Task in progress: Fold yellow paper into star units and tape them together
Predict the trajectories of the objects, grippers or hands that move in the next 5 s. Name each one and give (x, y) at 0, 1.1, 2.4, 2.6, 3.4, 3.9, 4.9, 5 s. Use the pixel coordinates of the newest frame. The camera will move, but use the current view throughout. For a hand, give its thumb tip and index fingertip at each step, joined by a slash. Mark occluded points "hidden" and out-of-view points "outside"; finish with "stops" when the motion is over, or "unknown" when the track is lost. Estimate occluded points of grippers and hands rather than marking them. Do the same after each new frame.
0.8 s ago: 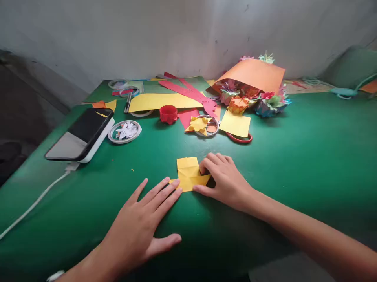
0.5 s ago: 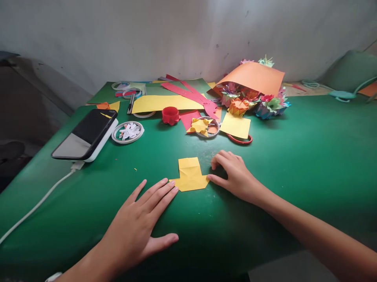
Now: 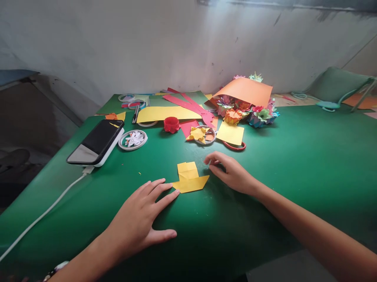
folded yellow paper unit: (190, 179) (189, 176) (178, 163) (178, 164) (182, 166) (181, 165) (192, 186) (193, 187)
left hand: (174, 230)/(180, 194) (183, 187)/(181, 167) (181, 156)/(183, 157) (182, 155)/(182, 161) (188, 162)/(186, 164) (187, 160)/(185, 165) (182, 182)/(189, 182) (181, 184)/(189, 184)
right hand: (210, 166)/(205, 165) (195, 164)/(173, 160) (189, 159)/(186, 163) (188, 158)/(182, 160) (185, 157)/(186, 159) (188, 157)/(186, 157) (197, 182)/(193, 184) (197, 181)/(193, 183)

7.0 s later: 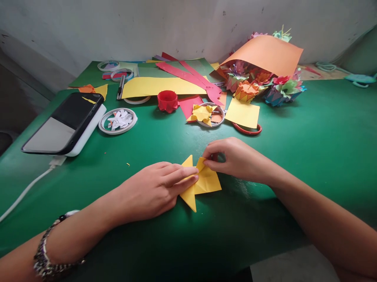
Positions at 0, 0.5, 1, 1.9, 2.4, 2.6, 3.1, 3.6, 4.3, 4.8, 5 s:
left hand: (181, 190)/(196, 180) (181, 190)/(199, 180) (182, 189)/(199, 181) (189, 195)/(197, 179) (189, 194)/(196, 180) (188, 192)/(196, 178) (187, 193)/(194, 182) (185, 202)/(194, 184) stops
right hand: (208, 161)/(206, 166) (204, 161)/(211, 169) (203, 161)/(209, 168) (203, 179)/(199, 171) (204, 182)/(198, 177) (205, 187)/(197, 177) (207, 184)/(211, 182) (206, 184)/(201, 186) (209, 190)/(204, 193) (203, 185)/(202, 190) (205, 186)/(201, 189)

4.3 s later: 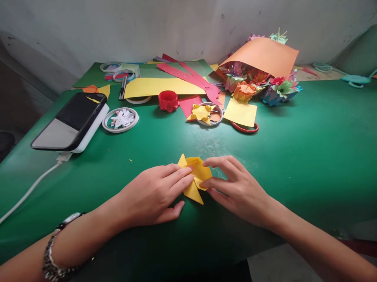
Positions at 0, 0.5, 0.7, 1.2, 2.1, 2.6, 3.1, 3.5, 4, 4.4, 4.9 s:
folded yellow paper unit: (195, 177) (195, 177) (195, 177) (195, 177) (194, 178) (193, 178) (197, 178) (191, 184) (190, 179) stops
left hand: (183, 197)/(191, 181) (185, 197)/(196, 178) (185, 197)/(195, 179) (184, 197)/(195, 179) (184, 196)/(195, 181) (183, 198)/(195, 181) (181, 197)/(197, 183) (189, 228)/(187, 190) (185, 191)/(176, 194) (183, 182)/(175, 189) (183, 180)/(176, 186)
right hand: (207, 183)/(203, 187) (202, 179)/(201, 184) (204, 180)/(200, 183) (207, 179)/(208, 182) (208, 189)/(206, 192) (211, 190)/(205, 192) (218, 171)/(198, 168) (202, 190)/(202, 190) (198, 186)/(203, 192) (196, 182)/(204, 189) (197, 178)/(206, 185)

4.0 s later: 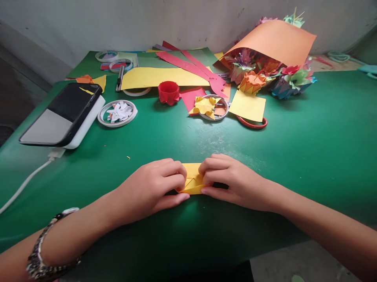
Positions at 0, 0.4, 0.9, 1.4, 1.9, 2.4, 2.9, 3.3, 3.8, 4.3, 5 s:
folded yellow paper unit: (192, 179) (191, 178) (192, 178) (193, 177) (193, 177) (191, 177) (190, 178) (192, 178) (191, 178) (192, 180) (204, 117)
left hand: (186, 191)/(177, 194) (185, 182)/(176, 189) (184, 180)/(177, 185) (183, 178)/(186, 178) (181, 247)/(200, 190) (181, 242)/(190, 195) (175, 226)/(183, 199) (174, 225)/(185, 198) (172, 224)/(185, 198) (176, 219)/(182, 196) (203, 143)/(189, 147)
right hand: (201, 187)/(206, 192) (199, 181)/(207, 190) (199, 177)/(209, 184) (199, 177)/(207, 184) (201, 175)/(207, 184) (201, 175)/(207, 183) (193, 188)/(204, 182) (203, 181)/(211, 181) (207, 177)/(211, 184) (206, 183)/(207, 190) (218, 141)/(221, 151)

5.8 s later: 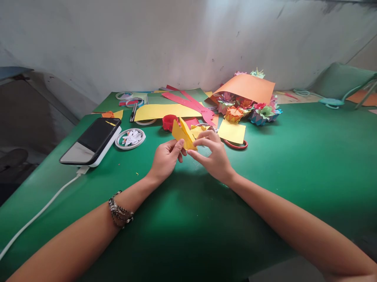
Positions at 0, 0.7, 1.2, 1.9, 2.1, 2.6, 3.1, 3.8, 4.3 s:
folded yellow paper unit: (184, 134) (186, 136) (184, 135) (185, 138) (186, 139) (187, 139) (189, 140) (188, 140) (185, 137)
left hand: (186, 139)/(185, 156) (191, 143)/(192, 149) (188, 141)/(190, 145) (193, 147)/(194, 153) (192, 145)/(194, 153) (192, 145)/(193, 155) (194, 147)/(195, 155) (192, 146)/(195, 152) (188, 142)/(190, 146)
right hand: (188, 149)/(192, 149) (188, 151)/(190, 152) (194, 145)/(197, 148) (193, 148)/(194, 150) (189, 153)/(191, 151) (190, 153)/(191, 155) (189, 155)/(194, 157) (190, 155)/(190, 156) (194, 150)/(199, 153)

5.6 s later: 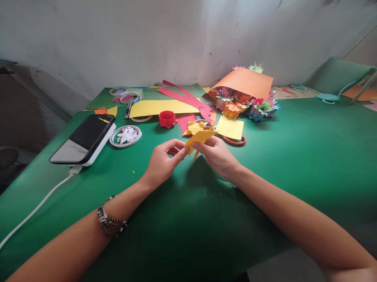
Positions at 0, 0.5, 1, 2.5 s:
folded yellow paper unit: (199, 141) (193, 146) (190, 151) (189, 159)
right hand: (192, 144)/(189, 142) (192, 147)/(192, 144) (194, 146)/(192, 150) (190, 150)/(192, 159)

